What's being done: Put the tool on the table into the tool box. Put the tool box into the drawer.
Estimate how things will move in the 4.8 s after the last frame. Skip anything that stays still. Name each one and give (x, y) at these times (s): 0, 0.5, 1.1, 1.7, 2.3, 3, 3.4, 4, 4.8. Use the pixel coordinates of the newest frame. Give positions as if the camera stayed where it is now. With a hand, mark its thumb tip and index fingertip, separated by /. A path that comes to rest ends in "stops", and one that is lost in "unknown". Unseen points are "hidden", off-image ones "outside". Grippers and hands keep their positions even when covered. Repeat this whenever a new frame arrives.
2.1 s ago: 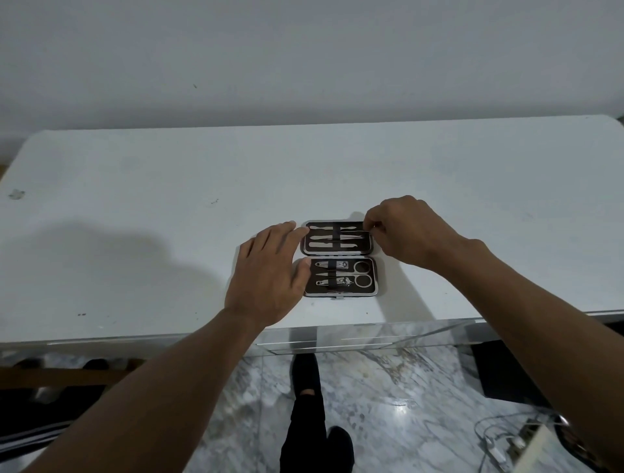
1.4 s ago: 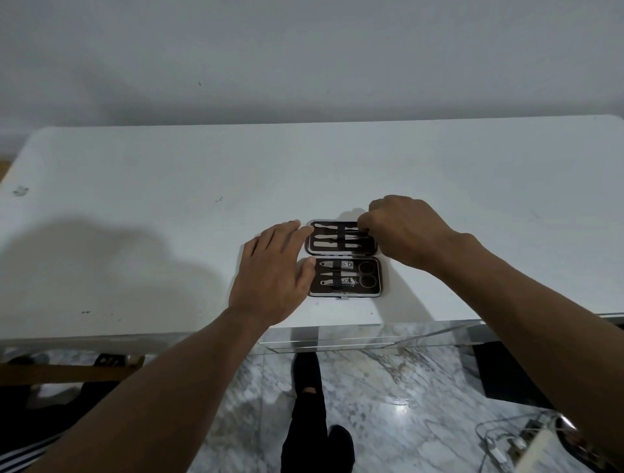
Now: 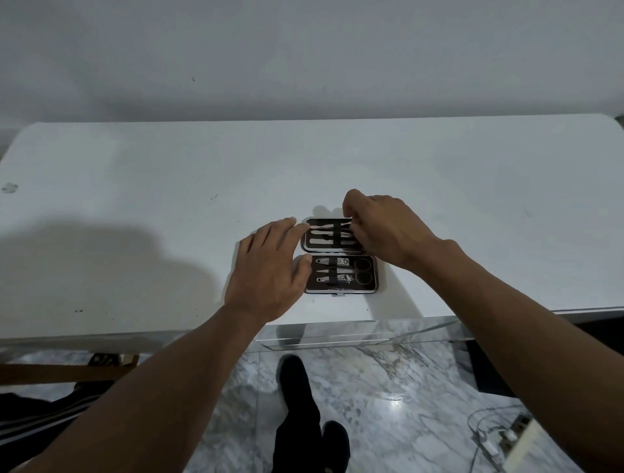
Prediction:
brown checkered manicure case: (339, 256) (339, 255) (339, 254) (339, 260) (340, 271) stops
white cabinet drawer: (336, 331) (336, 331) (336, 331) (336, 331) (336, 331) (336, 331) (336, 331) (336, 331) (346, 348)
left hand: (303, 256)/(303, 227) (305, 256)/(300, 225) (308, 257)/(307, 248) (306, 259)/(311, 245) (321, 287)/(311, 246) (321, 286)/(311, 254) (320, 285)/(312, 253) (326, 376)/(325, 345) (314, 386)/(303, 325)
right hand: (362, 218)/(351, 212) (367, 258)/(368, 238) (371, 265)/(372, 233) (382, 257)/(367, 243) (359, 284)/(366, 269) (361, 277)/(367, 257) (363, 277)/(374, 243) (389, 372)/(385, 340) (374, 384)/(373, 322)

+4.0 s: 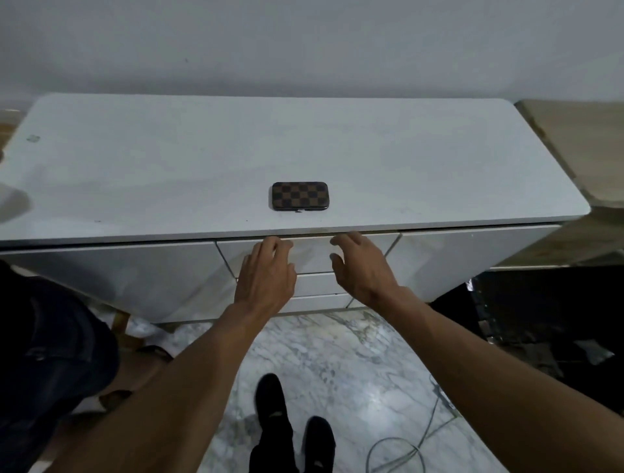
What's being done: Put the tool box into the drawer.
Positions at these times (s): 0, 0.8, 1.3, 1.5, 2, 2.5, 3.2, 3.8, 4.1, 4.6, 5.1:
brown checkered manicure case: (299, 196) (299, 196) (299, 196) (299, 196) (299, 196) (299, 196) (299, 196) (297, 194) (299, 200) (301, 202) (304, 260)
white cabinet drawer: (309, 255) (309, 266) (311, 300) (311, 315) (314, 355) stops
left hand: (290, 266)/(289, 247) (282, 286)/(273, 238) (281, 329)/(274, 276) (278, 350)/(275, 293) (281, 400)/(274, 338) (286, 415)/(275, 351) (283, 320)/(273, 302) (257, 196)/(249, 170) (258, 195)/(248, 175) (258, 194)/(249, 169) (258, 193)/(248, 169)
right hand: (333, 253)/(332, 238) (327, 280)/(326, 236) (333, 325)/(334, 271) (333, 346)/(335, 289) (340, 398)/(342, 333) (345, 410)/(346, 345) (344, 311)/(345, 308) (299, 209)/(298, 184) (292, 215)/(295, 175) (293, 216)/(297, 191) (299, 277)/(299, 241)

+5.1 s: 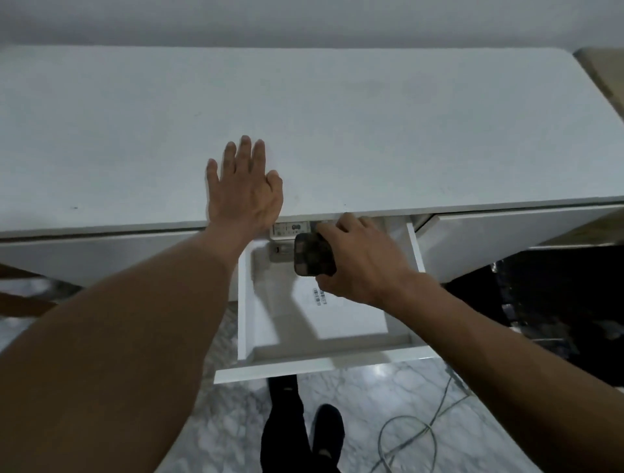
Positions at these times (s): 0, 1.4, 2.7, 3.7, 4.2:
brown checkered manicure case: (327, 254) (322, 278) (331, 329) hidden hidden
white cabinet drawer: (333, 364) (333, 364) (341, 366) (329, 269) (325, 243)
left hand: (269, 171)/(256, 140) (267, 174)/(255, 145) (308, 423)/(286, 367) (300, 300)/(281, 245) (298, 287)/(279, 239)
right hand: (322, 275)/(321, 231) (326, 293)/(331, 270) (376, 415)/(382, 351) (359, 299)/(362, 239) (356, 276)/(357, 218)

